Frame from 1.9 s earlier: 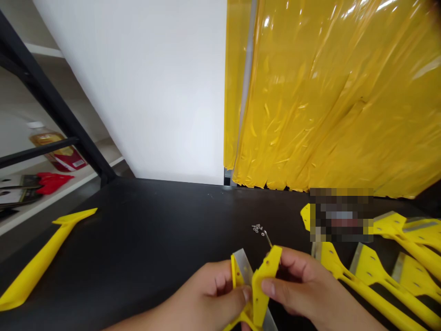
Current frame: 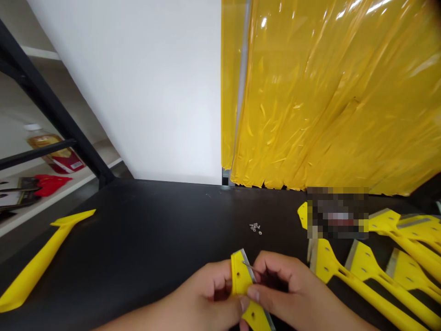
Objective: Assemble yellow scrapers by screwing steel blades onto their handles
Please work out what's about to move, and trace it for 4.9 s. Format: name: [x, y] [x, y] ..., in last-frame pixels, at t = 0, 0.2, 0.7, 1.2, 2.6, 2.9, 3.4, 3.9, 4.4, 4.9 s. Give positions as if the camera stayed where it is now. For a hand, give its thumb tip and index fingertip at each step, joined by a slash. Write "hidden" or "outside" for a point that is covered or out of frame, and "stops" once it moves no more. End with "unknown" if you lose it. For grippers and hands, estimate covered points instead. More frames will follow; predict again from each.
yellow scraper handle with steel blade: [243, 302] [233, 295] [238, 283] [241, 258] [219, 273] [218, 270] [224, 284] [223, 279] [228, 281] [227, 279]
yellow blade clamp plate: [248, 292] [243, 280] [245, 274] [258, 249] [229, 246] [227, 243] [234, 256] [232, 251] [237, 254] [237, 252]
small screwdriver: [260, 275] [267, 277] [289, 286] [291, 248] [275, 253] [272, 259] [297, 262] [293, 264] stops
left hand: [264, 302]/[260, 302] [250, 281]/[250, 286] [242, 291]/[245, 306] [245, 267]/[243, 266] [232, 242]/[232, 288] [231, 239]/[231, 285] [234, 251]/[236, 303] [232, 248]/[235, 296] [237, 254]/[241, 301] [237, 253]/[241, 297]
right hand: [246, 290]/[258, 295] [257, 266]/[271, 285] [271, 296]/[278, 312] [268, 253]/[283, 272] [284, 250]/[261, 233] [275, 253]/[269, 257] [262, 256]/[266, 268] [266, 265]/[264, 271] [261, 268]/[260, 270] [271, 254]/[270, 273]

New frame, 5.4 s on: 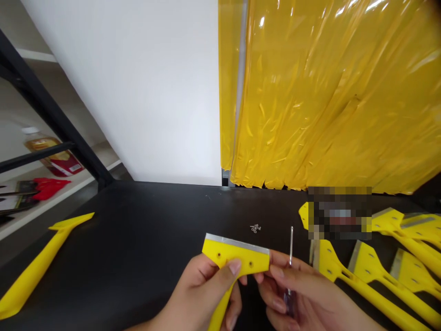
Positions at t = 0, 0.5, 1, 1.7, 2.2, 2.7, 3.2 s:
yellow scraper handle with steel blade: [226, 287] [209, 268] [210, 268] [211, 269] [211, 270] stops
yellow blade clamp plate: [236, 257] [217, 234] [219, 235] [220, 236] [221, 237] [222, 238] [225, 239]
small screwdriver: [289, 268] [283, 234] [294, 227] [282, 232] [288, 236] [288, 238] [301, 247]
left hand: [238, 255]/[244, 282] [218, 231]/[219, 264] [221, 233]/[220, 260] [223, 235]/[222, 264] [225, 235]/[222, 263] [225, 237]/[224, 265] [228, 238]/[223, 266]
right hand: [270, 269]/[259, 275] [279, 248]/[277, 243] [294, 227]/[292, 224] [282, 236]/[278, 233] [287, 239]/[284, 239] [286, 241]/[285, 241] [302, 249]/[300, 244]

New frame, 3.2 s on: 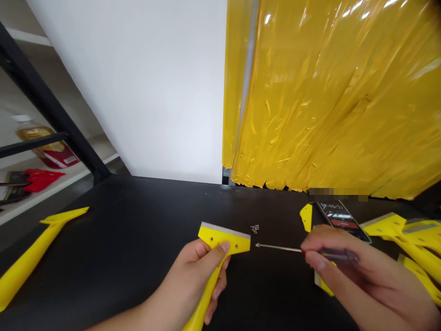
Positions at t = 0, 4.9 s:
yellow scraper handle with steel blade: [213, 274] [207, 241]
yellow blade clamp plate: [225, 240] [216, 230]
small screwdriver: [306, 251] [269, 263]
left hand: [228, 239]/[223, 268] [223, 241]/[229, 226]
right hand: [307, 254]/[305, 249] [274, 269]/[267, 274]

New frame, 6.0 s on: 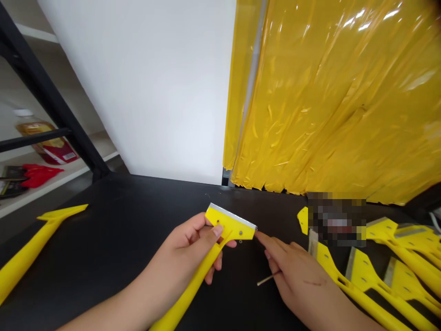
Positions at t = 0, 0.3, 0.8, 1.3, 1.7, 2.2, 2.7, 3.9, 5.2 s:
yellow scraper handle with steel blade: [208, 261] [206, 262] [206, 261] [255, 311] [250, 309] [239, 307] [212, 277] [212, 268] [212, 269]
yellow blade clamp plate: [230, 225] [229, 223] [231, 225] [270, 296] [268, 291] [266, 285] [238, 235] [235, 231] [235, 231]
small screwdriver: [273, 276] [263, 286] [271, 287] [309, 264] [308, 265] [303, 260] [285, 227] [284, 224] [290, 223]
small silver screw: [240, 233] [239, 230] [240, 232] [283, 320] [279, 314] [277, 302] [249, 243] [247, 239] [246, 239]
left hand: [227, 223]/[231, 233] [225, 219]/[229, 232] [223, 220]/[233, 244] [269, 294]/[263, 318] [264, 288]/[256, 281] [256, 276]/[249, 276] [233, 235]/[225, 244] [231, 233]/[222, 242] [232, 235]/[222, 241]
right hand: [276, 260]/[254, 237] [270, 270]/[241, 242] [262, 259]/[261, 269] [268, 268]/[272, 286] [273, 270]/[257, 268] [271, 263]/[257, 269] [284, 240]/[280, 231] [290, 220]/[286, 222] [296, 219]/[293, 221]

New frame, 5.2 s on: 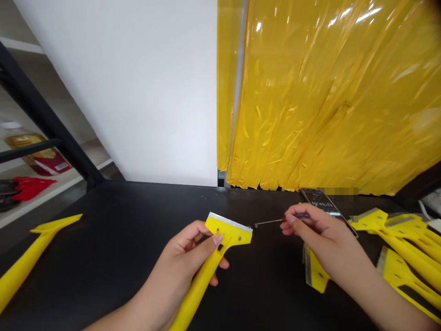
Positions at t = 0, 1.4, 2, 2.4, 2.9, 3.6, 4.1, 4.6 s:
small screwdriver: [284, 220] [285, 228] [284, 230] [284, 233] [284, 233] stops
small silver screw: hidden [258, 237] [255, 240] [257, 244] [257, 243] [259, 243] stops
right hand: [289, 215]/[286, 218] [287, 223]/[285, 224] [286, 225]/[284, 229] [288, 229]/[285, 232] [288, 229]/[285, 234] [288, 230]/[284, 232] [289, 230]/[285, 232] [288, 231]/[284, 237]

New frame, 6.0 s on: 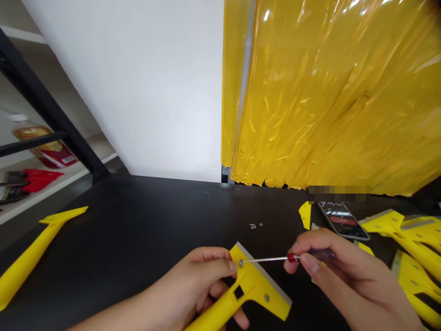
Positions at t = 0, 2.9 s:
yellow scraper handle with steel blade: [229, 303] [222, 292]
yellow blade clamp plate: [258, 283] [245, 265]
small screwdriver: [291, 258] [350, 185]
small silver screw: [267, 298] [255, 278]
small silver screw: [241, 263] [231, 257]
left hand: [242, 263]/[247, 270] [241, 258]/[235, 265]
right hand: [301, 254]/[296, 258] [343, 179]/[336, 181]

